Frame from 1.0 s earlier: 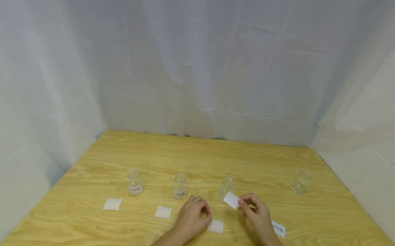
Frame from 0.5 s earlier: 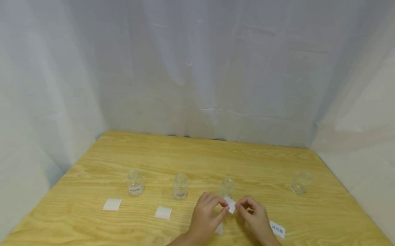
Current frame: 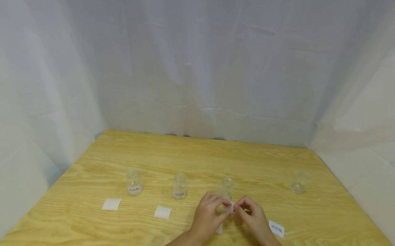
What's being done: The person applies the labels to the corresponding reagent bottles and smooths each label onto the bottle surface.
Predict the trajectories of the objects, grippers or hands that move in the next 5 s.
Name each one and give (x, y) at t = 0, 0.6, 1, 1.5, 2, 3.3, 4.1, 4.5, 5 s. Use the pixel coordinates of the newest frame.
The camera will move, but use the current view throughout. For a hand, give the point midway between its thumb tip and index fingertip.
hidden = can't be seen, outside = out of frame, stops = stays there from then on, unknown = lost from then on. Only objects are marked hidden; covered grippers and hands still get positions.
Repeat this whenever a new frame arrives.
white printed label: (230, 206) (233, 207) (234, 205) (234, 205) (231, 203) (226, 198) stops
left hand: (226, 206) (227, 208) (227, 207) (225, 205) (221, 200) (214, 188) stops
right hand: (227, 204) (228, 205) (229, 205) (233, 200) (231, 197) (225, 195) stops

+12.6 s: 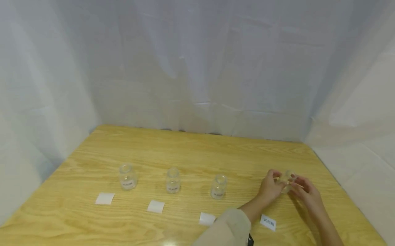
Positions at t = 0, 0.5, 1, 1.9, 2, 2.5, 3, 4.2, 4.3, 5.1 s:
small clear glass bottle: (286, 182) (280, 185) (277, 188) (270, 191) (270, 191) (267, 192) stops
left hand: (276, 177) (272, 178) (268, 181) (261, 185) (261, 185) (258, 186) (256, 185) (255, 208) (257, 212) (257, 214)
right hand: (283, 177) (278, 181) (274, 184) (268, 187) (267, 187) (265, 188) (264, 188) (264, 206) (264, 210) (263, 213)

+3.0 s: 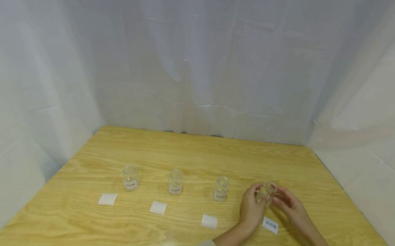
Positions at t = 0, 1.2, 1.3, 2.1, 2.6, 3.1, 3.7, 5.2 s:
white printed label: (270, 226) (270, 226) (270, 226) (269, 222) (269, 221) (269, 221) (269, 219) (267, 206)
left hand: (258, 188) (257, 211) (259, 214) (259, 217) unknown
right hand: (266, 190) (267, 209) (267, 212) (265, 216) (266, 216) (266, 216) (267, 212) (260, 207)

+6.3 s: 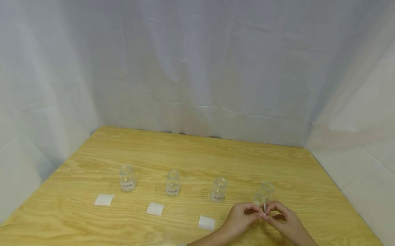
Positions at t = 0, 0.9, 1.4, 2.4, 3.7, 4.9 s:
white printed label: (265, 208) (265, 208) (265, 211) (268, 207) (275, 200) (275, 201)
white label backing paper: hidden (264, 214) (261, 211) (258, 207) (262, 230) (259, 232)
left hand: (256, 211) (254, 208) (250, 205) (246, 201) (247, 223) (241, 219)
right hand: (257, 210) (260, 208) (262, 205) (267, 203) (275, 196) (274, 197)

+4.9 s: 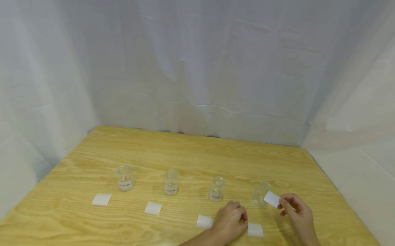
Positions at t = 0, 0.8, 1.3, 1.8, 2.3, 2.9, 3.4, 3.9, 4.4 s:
white printed label: (272, 200) (268, 201) (266, 206) (268, 207) (267, 206) (265, 204) (264, 204) stops
left hand: (239, 218) (255, 209) (263, 206) (261, 207) (256, 201) (253, 200) (249, 193) stops
right hand: (272, 196) (269, 198) (264, 204) (261, 205) (267, 196) (263, 200) stops

